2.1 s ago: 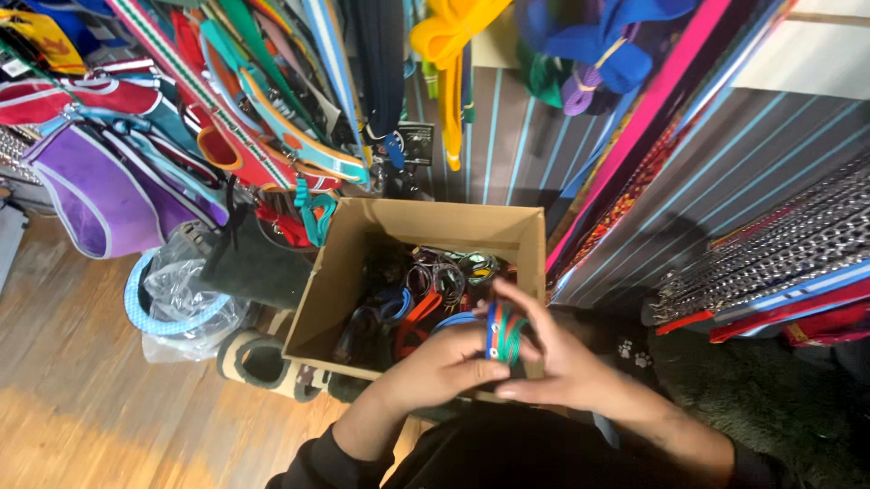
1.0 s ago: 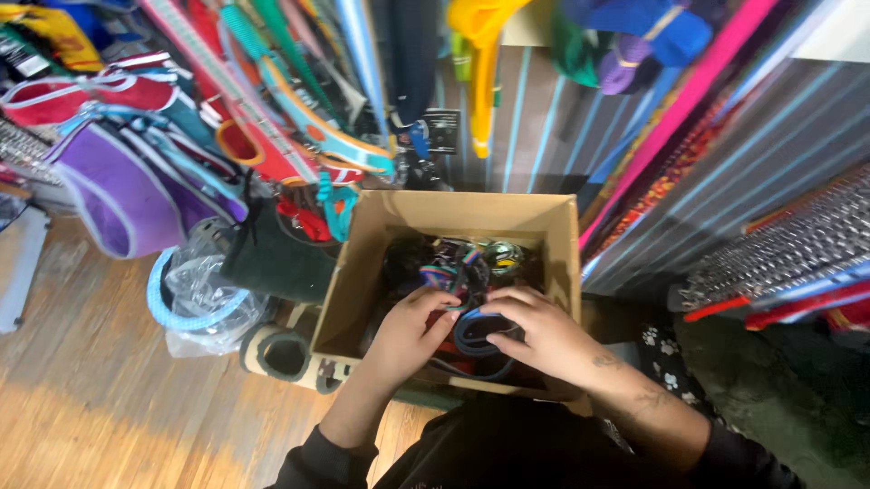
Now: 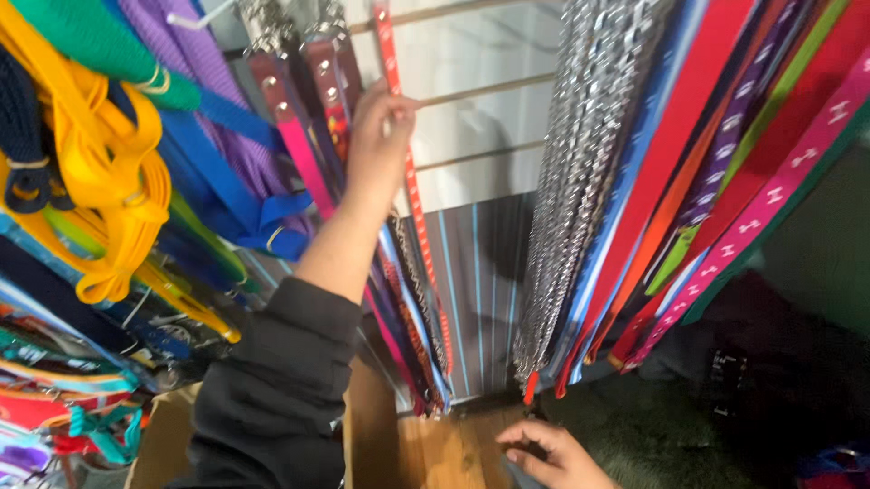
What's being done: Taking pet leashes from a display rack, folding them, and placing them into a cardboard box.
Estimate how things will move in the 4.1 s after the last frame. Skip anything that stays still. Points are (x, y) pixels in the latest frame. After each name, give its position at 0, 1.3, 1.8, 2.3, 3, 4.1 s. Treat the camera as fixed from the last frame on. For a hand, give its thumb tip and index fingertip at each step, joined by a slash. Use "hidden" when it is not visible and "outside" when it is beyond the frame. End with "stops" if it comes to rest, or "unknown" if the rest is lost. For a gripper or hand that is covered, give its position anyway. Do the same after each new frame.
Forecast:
red paw-print leash: (415, 204) (435, 267) (468, 361) (429, 407) (482, 413) (440, 417)
left hand: (416, 119)/(424, 114) (420, 106)/(461, 100) (443, 381)/(452, 331) (420, 381)/(445, 366) (442, 428)/(461, 432) (426, 455)/(439, 433)
right hand: (508, 452)/(497, 439) (481, 425)/(473, 419) (485, 358)/(468, 364) (436, 420)/(420, 427) (501, 395)/(489, 405) (459, 398)/(461, 406)

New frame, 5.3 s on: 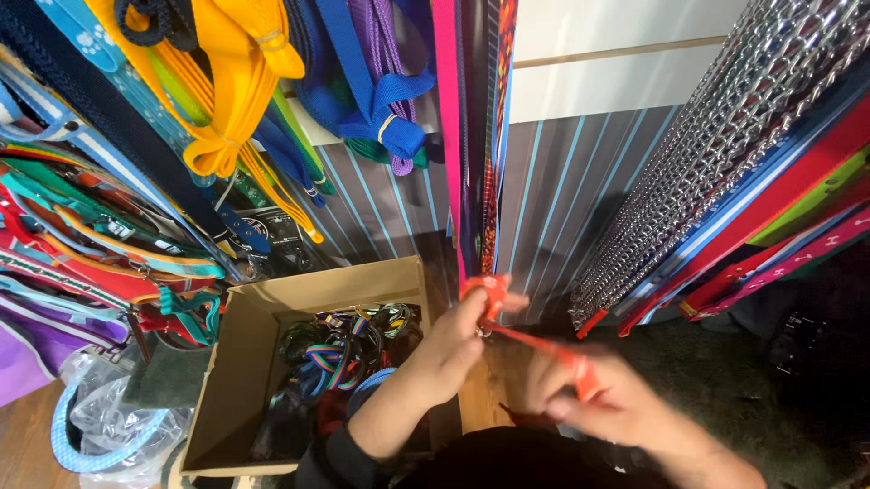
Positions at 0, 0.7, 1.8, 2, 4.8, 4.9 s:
red paw-print leash: (510, 319) (510, 356) (473, 391) (420, 378) (412, 335) (412, 335)
left hand: (469, 341)/(510, 283) (461, 386)/(541, 376) (483, 441)/(495, 424) (418, 409)/(434, 382) (475, 146)/(482, 121) (479, 136)/(484, 107)
right hand: (546, 415)/(542, 422) (556, 353)/(540, 345) (501, 357)/(488, 359) (461, 393)/(439, 373) unknown

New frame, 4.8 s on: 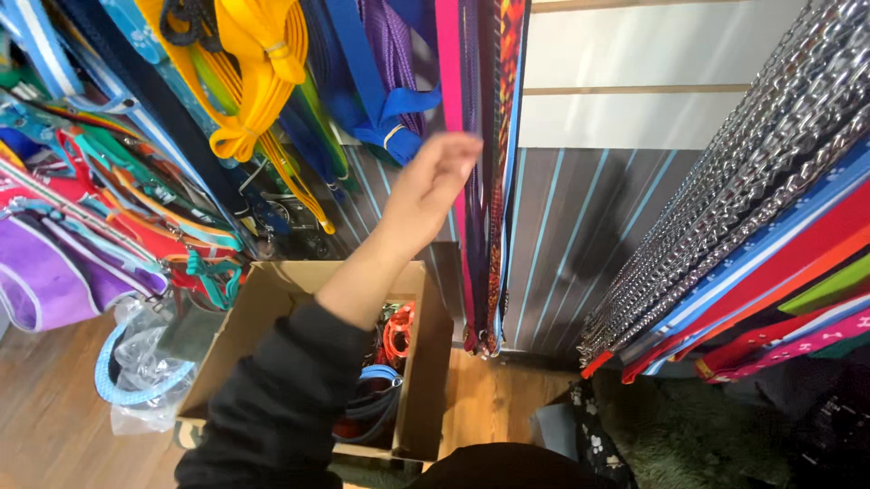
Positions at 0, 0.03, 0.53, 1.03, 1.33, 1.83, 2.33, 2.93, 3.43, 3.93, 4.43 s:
red and yellow braided leash: (503, 136) (503, 136) (513, 84) (498, 133) (505, 141) (489, 216) (518, 374) (533, 364) (486, 358) (577, 367) (473, 366)
left hand: (469, 168)/(479, 145) (473, 159)/(482, 133) (514, 95)/(511, 59) outside outside (440, 21)/outside (510, 348)/(530, 346) (531, 383)/(558, 373) (466, 286)/(478, 266) (527, 409)/(556, 421) (413, 373)/(494, 317)

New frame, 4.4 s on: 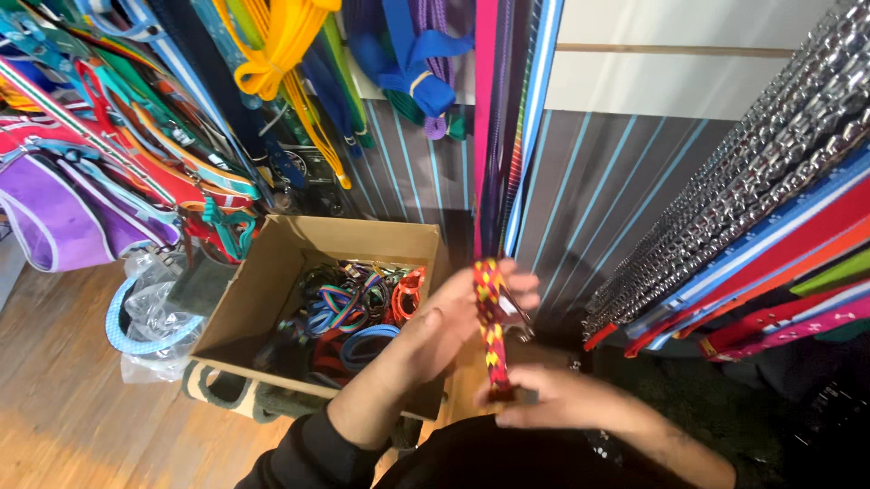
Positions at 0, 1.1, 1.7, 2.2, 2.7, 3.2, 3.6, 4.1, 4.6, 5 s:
red and yellow braided leash: (491, 319) (442, 308) (378, 335) (356, 341) (326, 336) (344, 348) (322, 278) stops
left hand: (439, 313)/(518, 270) (403, 311)/(458, 280) (269, 337)/(387, 328) (340, 365)/(348, 339) (326, 350)/(340, 346) (285, 332)/(281, 312) (267, 336)/(272, 322) (285, 331)/(294, 325) (389, 279)/(401, 282) (532, 125)/(544, 114)
right hand: (496, 414)/(482, 395) (487, 388)/(452, 392) (441, 351)/(425, 337) (389, 364)/(379, 338) (359, 335)/(342, 331) (335, 357)/(352, 333) (312, 313)/(338, 297) (304, 382)/(307, 368) (445, 334)/(434, 331) (549, 354)/(534, 350)

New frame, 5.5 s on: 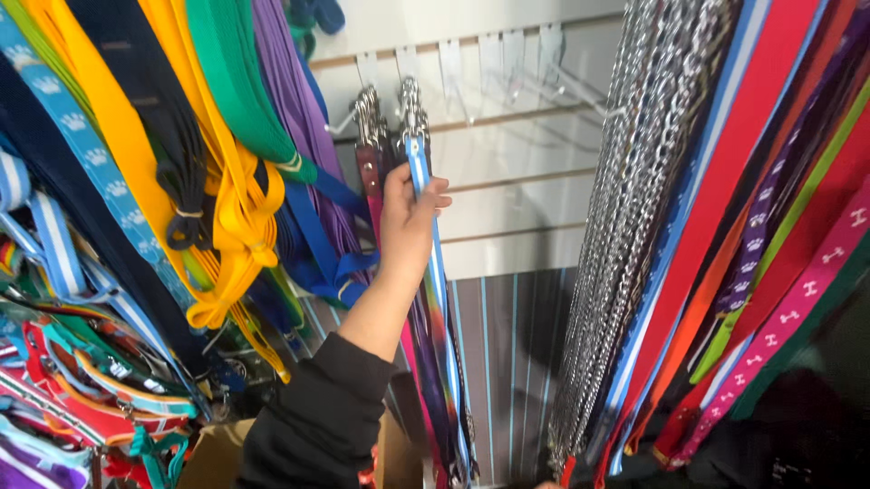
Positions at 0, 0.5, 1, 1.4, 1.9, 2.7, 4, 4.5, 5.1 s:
light blue and white striped leash: (434, 251) (442, 282) (508, 437) (508, 468) (458, 431) (430, 419) outside outside outside
left hand: (432, 188)/(421, 167) (431, 208)/(443, 179) (499, 412)/(513, 408) (483, 462)/(497, 432) (447, 407)/(469, 384) (407, 353)/(405, 325) (499, 473)/outside outside (447, 452)/(476, 439)
right hand: (530, 476)/(522, 477) (512, 462)/(505, 450) (493, 473)/(486, 477) (515, 419)/(493, 402) outside outside outside (582, 448)/(565, 451) outside

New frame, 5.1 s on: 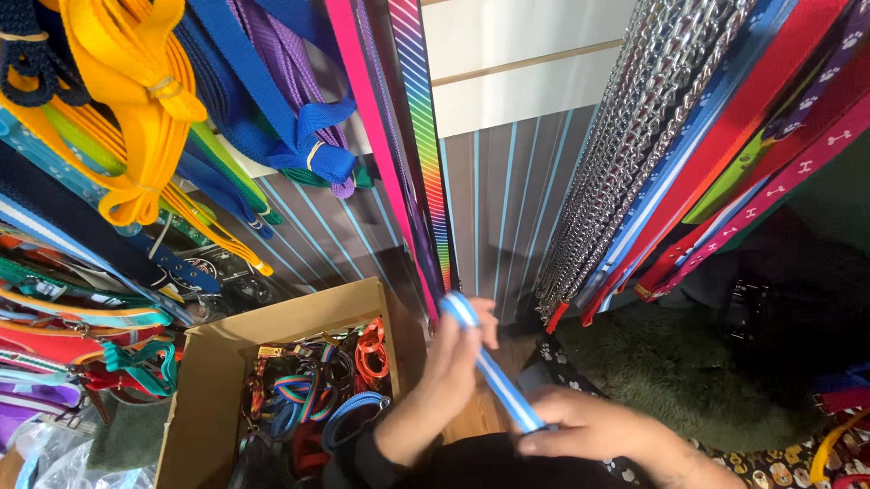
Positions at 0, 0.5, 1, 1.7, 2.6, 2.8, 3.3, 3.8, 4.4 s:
light blue and white striped leash: (483, 353) (537, 352) (471, 339) (491, 350) (500, 370) (464, 347) (421, 351) (459, 377) (441, 387)
left hand: (460, 325)/(485, 307) (535, 381)/(538, 393) (437, 310)/(454, 342) (485, 357)/(493, 362) (482, 364)/(505, 412) (423, 340)/(463, 374) (369, 354)/(412, 362) (466, 395)/(480, 378) (420, 412)/(431, 418)
right hand: (515, 452)/(528, 453) (551, 335)/(559, 351) (506, 371)/(481, 372) (524, 383)/(508, 384) (539, 363)/(515, 360) (513, 383)/(487, 383) (478, 409)/(479, 433) (490, 434)/(481, 443) (468, 439)/(443, 402)

